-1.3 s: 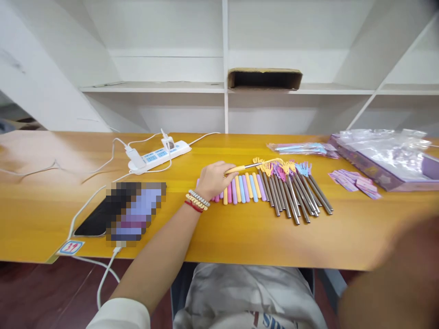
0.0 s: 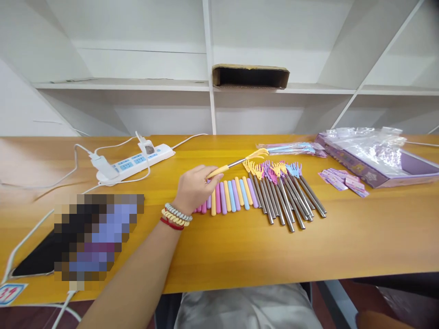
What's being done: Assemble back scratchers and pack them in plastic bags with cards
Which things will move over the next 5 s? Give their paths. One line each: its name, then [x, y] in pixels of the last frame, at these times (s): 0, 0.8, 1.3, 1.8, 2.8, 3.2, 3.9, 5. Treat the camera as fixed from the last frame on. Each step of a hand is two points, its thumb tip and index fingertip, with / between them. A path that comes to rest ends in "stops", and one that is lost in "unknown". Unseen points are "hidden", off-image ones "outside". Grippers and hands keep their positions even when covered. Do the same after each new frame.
yellow back scratcher: [235, 164] [232, 165] [219, 149] [213, 147] [270, 173] [265, 172] [264, 171] [237, 184]
clear plastic bag: hidden hidden [295, 122] [228, 189] [216, 182] [219, 178] [241, 171] [205, 166]
left hand: [219, 175]/[218, 171] [218, 176]/[216, 172] [211, 167]/[208, 169] [210, 165]/[209, 167] [240, 226]/[234, 210] [227, 202]/[229, 205] [231, 175]/[223, 180] [210, 165]/[200, 157]

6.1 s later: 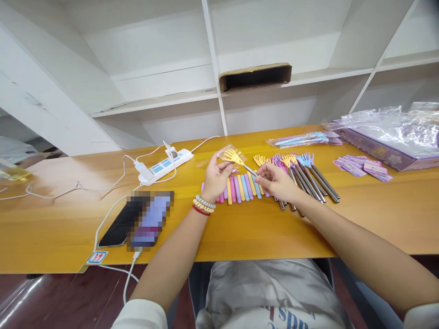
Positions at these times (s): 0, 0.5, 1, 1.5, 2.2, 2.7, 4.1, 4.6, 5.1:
yellow back scratcher: [250, 171] [252, 170] [249, 178] [239, 170] [226, 161] [225, 161] [230, 155] [229, 153] [240, 157]
clear plastic bag: [221, 157] [230, 151] [219, 157] [215, 158] [212, 153] [218, 154] [223, 145] [220, 142] [235, 149]
left hand: [236, 165]/[228, 150] [245, 173]/[238, 160] [226, 158]/[231, 160] [226, 157]/[228, 160] [232, 160]/[234, 162] [234, 161]/[236, 164] [248, 171]/[248, 170] [257, 182]/[253, 170] [257, 183]/[252, 171]
right hand: [254, 178]/[258, 176] [255, 178]/[259, 176] [254, 183]/[257, 180] [253, 185]/[253, 177] [255, 182]/[257, 177] [255, 186]/[258, 177] [256, 192]/[258, 193] [257, 178]/[263, 180] [256, 179]/[257, 165]

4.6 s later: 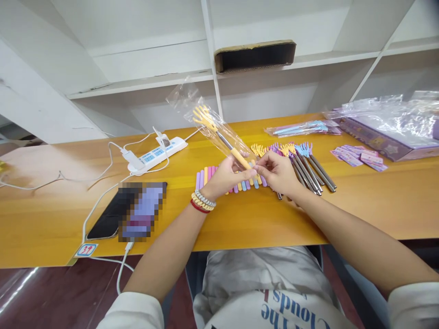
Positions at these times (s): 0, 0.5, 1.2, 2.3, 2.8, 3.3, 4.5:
yellow back scratcher: [225, 141] [236, 144] [242, 157] [242, 189] [241, 188] [243, 188] [246, 199]
clear plastic bag: [215, 128] [231, 136] [241, 153] [244, 186] [244, 184] [244, 184] [246, 202]
left hand: [255, 172]/[251, 159] [254, 173]/[250, 160] [242, 157]/[239, 153] [245, 163]/[236, 164] [245, 162]/[236, 163] [246, 163]/[237, 161] [261, 181]/[251, 157]
right hand: [254, 167]/[260, 169] [253, 169]/[255, 154] [251, 187]/[256, 183] [272, 175]/[287, 175] [344, 156]/[360, 155] [347, 149]/[361, 153] [266, 148]/[265, 150]

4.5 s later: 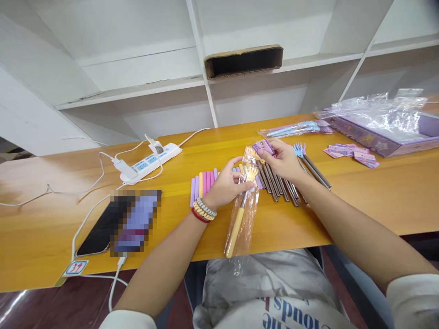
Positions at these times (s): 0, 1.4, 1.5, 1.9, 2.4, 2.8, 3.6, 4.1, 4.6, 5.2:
small purple card: [263, 148] [269, 148] [268, 149] [268, 150] [265, 154] [265, 157] [265, 160] [262, 163] [261, 163] [257, 161]
right hand: [260, 152]/[259, 154] [265, 153]/[273, 144] [265, 155]/[273, 144] [271, 144]/[274, 143] [268, 150]/[273, 144] [268, 149]/[274, 145] [266, 150]/[269, 145] [266, 156]/[267, 149] [266, 156]/[266, 151] [258, 160]/[260, 150]

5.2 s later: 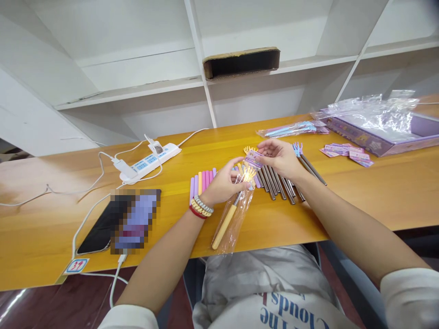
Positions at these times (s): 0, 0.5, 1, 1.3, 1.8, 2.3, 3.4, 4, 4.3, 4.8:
yellow back scratcher: [234, 205] [234, 203] [234, 195] [222, 176] [214, 168] [221, 156] [209, 156] [211, 168] [214, 169] [215, 169]
clear plastic bag: [236, 204] [236, 202] [236, 192] [223, 172] [212, 163] [215, 146] [203, 152] [209, 164] [213, 167] [213, 167]
small purple card: [254, 160] [259, 158] [244, 144] [199, 137] [181, 137] [186, 111] [158, 133] [175, 149] [183, 154] [181, 155]
left hand: [252, 185]/[245, 160] [252, 184]/[245, 158] [244, 172]/[233, 151] [214, 152]/[199, 147] [203, 150]/[190, 150] [234, 162]/[229, 158] [201, 145]/[205, 149] [186, 149]/[191, 154] [194, 152]/[197, 156] [194, 151]/[196, 156]
right hand: [256, 159]/[257, 150] [255, 158]/[260, 159] [256, 150]/[256, 143] [253, 183]/[238, 159] [244, 199]/[239, 195] [243, 186]/[245, 186] [245, 180]/[244, 176] [245, 189]/[241, 188] [247, 189]/[244, 189] [247, 187]/[245, 190]

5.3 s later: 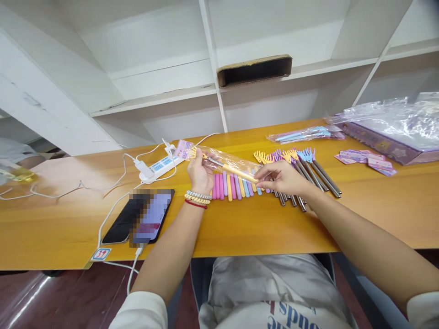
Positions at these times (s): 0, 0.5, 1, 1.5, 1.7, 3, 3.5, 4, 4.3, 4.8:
yellow back scratcher: [224, 165] [226, 169] [229, 171] [232, 171] [236, 164] hidden [301, 140] [298, 141] [296, 139] [303, 139]
clear plastic bag: [219, 162] [222, 162] [224, 163] [229, 160] [233, 154] [292, 141] [302, 140] [298, 141] [296, 140] [303, 139]
small purple card: [185, 150] [187, 140] [195, 134] [206, 122] [215, 116] hidden hidden hidden hidden [335, 133]
left hand: [202, 149]/[206, 154] [212, 150]/[204, 147] [222, 153]/[216, 147] [230, 156]/[224, 150] [228, 154]/[233, 150] [240, 166]/[239, 164] [242, 166]/[241, 164] [242, 168]/[241, 167] [243, 169]/[241, 167] [244, 171]/[244, 169]
right hand: [257, 188]/[256, 182] [258, 193]/[258, 193] [256, 205]/[255, 197] [247, 200]/[243, 196] [248, 191]/[247, 187] [290, 146]/[295, 141] [310, 142]/[319, 139] [303, 140]/[314, 136] [301, 144]/[312, 139] [328, 140]/[331, 141]

